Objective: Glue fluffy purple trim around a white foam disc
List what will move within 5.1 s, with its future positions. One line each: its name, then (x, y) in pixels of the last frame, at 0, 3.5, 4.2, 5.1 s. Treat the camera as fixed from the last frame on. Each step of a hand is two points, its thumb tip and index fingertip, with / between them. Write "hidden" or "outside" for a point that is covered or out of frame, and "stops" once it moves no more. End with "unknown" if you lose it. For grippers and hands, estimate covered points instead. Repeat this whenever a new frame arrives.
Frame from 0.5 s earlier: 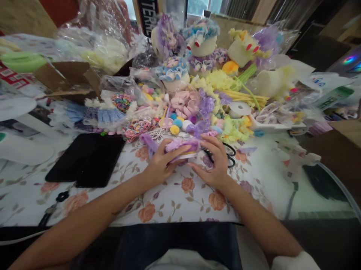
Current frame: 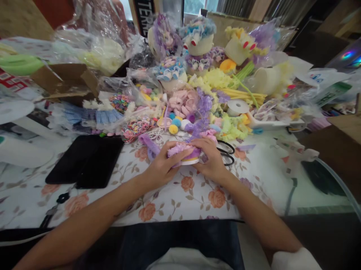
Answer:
white foam disc with purple ruffles: (186, 154) (175, 141) (172, 140) (174, 143)
white hot glue gun: (297, 155) (300, 155) (197, 171) (199, 168)
fluffy purple trim: (151, 145) (146, 139) stops
left hand: (180, 161)/(192, 150) (173, 149)/(176, 135) (171, 150)/(174, 135) (171, 151)/(177, 138)
right hand: (190, 158)/(187, 146) (274, 160)/(276, 164) (192, 183)/(188, 185) (193, 181)/(192, 192)

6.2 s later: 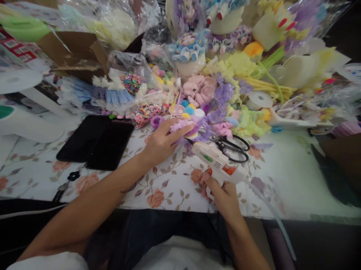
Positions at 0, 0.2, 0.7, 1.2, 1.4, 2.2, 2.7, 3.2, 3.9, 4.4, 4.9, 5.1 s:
left hand: (181, 136)/(192, 127) (181, 137)/(192, 126) (180, 136)/(190, 125) (180, 136)/(192, 124) (179, 135)/(189, 124) (179, 135)/(189, 124) (178, 135)/(189, 124) (178, 135)/(189, 123) (179, 135)/(189, 123) (182, 136)/(187, 122) (184, 140)/(191, 126) (185, 140)/(192, 127)
right hand: (203, 175)/(203, 187) (204, 174)/(204, 188) (205, 174)/(204, 185) (206, 174)/(203, 185) (206, 172)/(205, 184) (206, 173)/(205, 186) (207, 172)/(206, 185) (208, 171)/(206, 185) (208, 170)/(207, 183) (208, 170)/(203, 172) (211, 171)/(209, 179) (209, 172)/(208, 182)

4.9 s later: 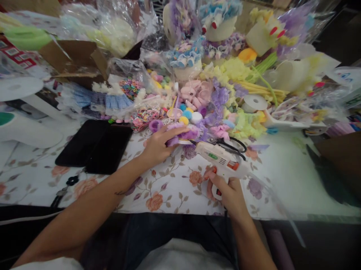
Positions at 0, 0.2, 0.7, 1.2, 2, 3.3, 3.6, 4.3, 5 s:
white hot glue gun: (221, 161) (219, 161) (221, 161) (224, 162) (224, 160) (225, 163) (227, 163) stops
fluffy purple trim: (156, 126) (156, 126) (156, 126) (156, 127) (157, 127) (169, 142) stops
right hand: (209, 173)/(207, 181) (207, 174)/(206, 184) (209, 174)/(208, 185) (212, 173)/(210, 183) (212, 171)/(209, 182) (213, 174)/(211, 185) (216, 175)/(213, 186) (218, 175)/(209, 181) (216, 175)/(212, 187)

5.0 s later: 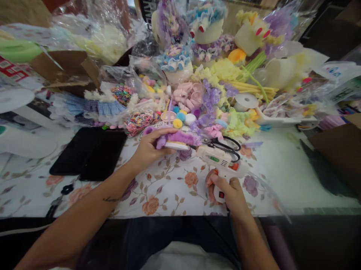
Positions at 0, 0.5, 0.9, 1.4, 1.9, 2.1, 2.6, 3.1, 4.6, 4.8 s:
white foam disc with purple ruffles: (178, 141) (177, 142) (179, 144) (179, 144) (178, 144) (178, 144) (177, 142) (177, 142) (171, 136) (162, 127)
white hot glue gun: (222, 164) (223, 165) (221, 166) (220, 167) (221, 167) (222, 167) (222, 165) (222, 165) (226, 163) (248, 165)
fluffy purple trim: (161, 143) (160, 142) (163, 144) (163, 144) (162, 144) (162, 144) (161, 143) (160, 142) (155, 136) (154, 145)
left hand: (178, 150)/(176, 131) (177, 151)/(176, 132) (179, 153)/(179, 135) (179, 153)/(179, 135) (178, 153)/(178, 134) (177, 152)/(178, 134) (177, 151)/(177, 133) (175, 151)/(175, 132) (173, 144)/(166, 122) (166, 132)/(156, 116)
right hand: (210, 175)/(207, 188) (213, 177)/(204, 177) (209, 178)/(205, 185) (209, 178)/(204, 187) (209, 178)/(206, 187) (210, 178)/(208, 188) (211, 178)/(208, 187) (211, 177)/(208, 187) (214, 173)/(207, 175) (235, 170)/(225, 168)

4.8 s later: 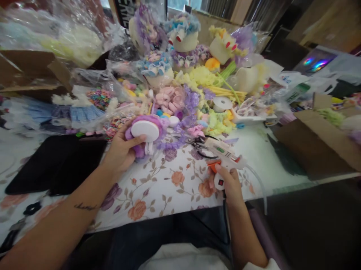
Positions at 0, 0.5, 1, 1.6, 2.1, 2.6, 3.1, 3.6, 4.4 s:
white foam disc with purple ruffles: (145, 130) (147, 132) (150, 134) (164, 138) (167, 139) (162, 140) (149, 136) (126, 121) (127, 125)
white hot glue gun: (222, 157) (272, 143) (268, 143) stops
fluffy purple trim: (138, 149) (140, 150) (141, 153) (149, 153) (157, 153) (155, 156) (150, 157) (149, 164) (152, 154)
left hand: (149, 135)/(138, 119) (151, 135)/(145, 122) (141, 129)/(148, 128) (145, 142)/(158, 125) (167, 156)/(160, 126) (160, 152)/(151, 130) (150, 145)/(152, 129) (127, 132)/(138, 117) (130, 136)/(141, 123)
right hand: (215, 164)/(208, 164) (263, 146)/(263, 152) (247, 156)/(250, 154) (168, 144)/(184, 141) (169, 146)/(187, 140) (163, 149)/(181, 143) (160, 150)/(171, 145) (153, 166)/(156, 161) (159, 155)/(164, 148)

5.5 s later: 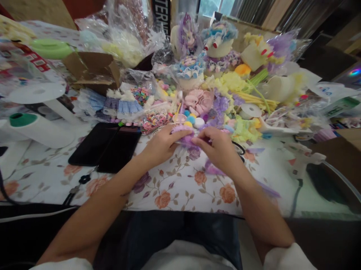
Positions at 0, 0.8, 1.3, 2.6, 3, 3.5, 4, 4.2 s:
white foam disc with purple ruffles: (183, 134) (189, 156) (191, 160) (192, 161) (192, 161) (193, 160) stops
left hand: (178, 140)/(191, 132) (189, 166)/(195, 143) (191, 168)/(196, 145) (192, 168)/(199, 147) (192, 168)/(198, 146) (193, 167)/(199, 146) (193, 166)/(198, 144) (194, 165)/(198, 142)
right hand: (193, 139)/(199, 147) (199, 145)/(202, 148) (200, 147)/(196, 149) (201, 154)/(200, 157) (202, 154)/(201, 158) (204, 155)/(203, 158) (206, 154)/(204, 157) (206, 153)/(205, 155)

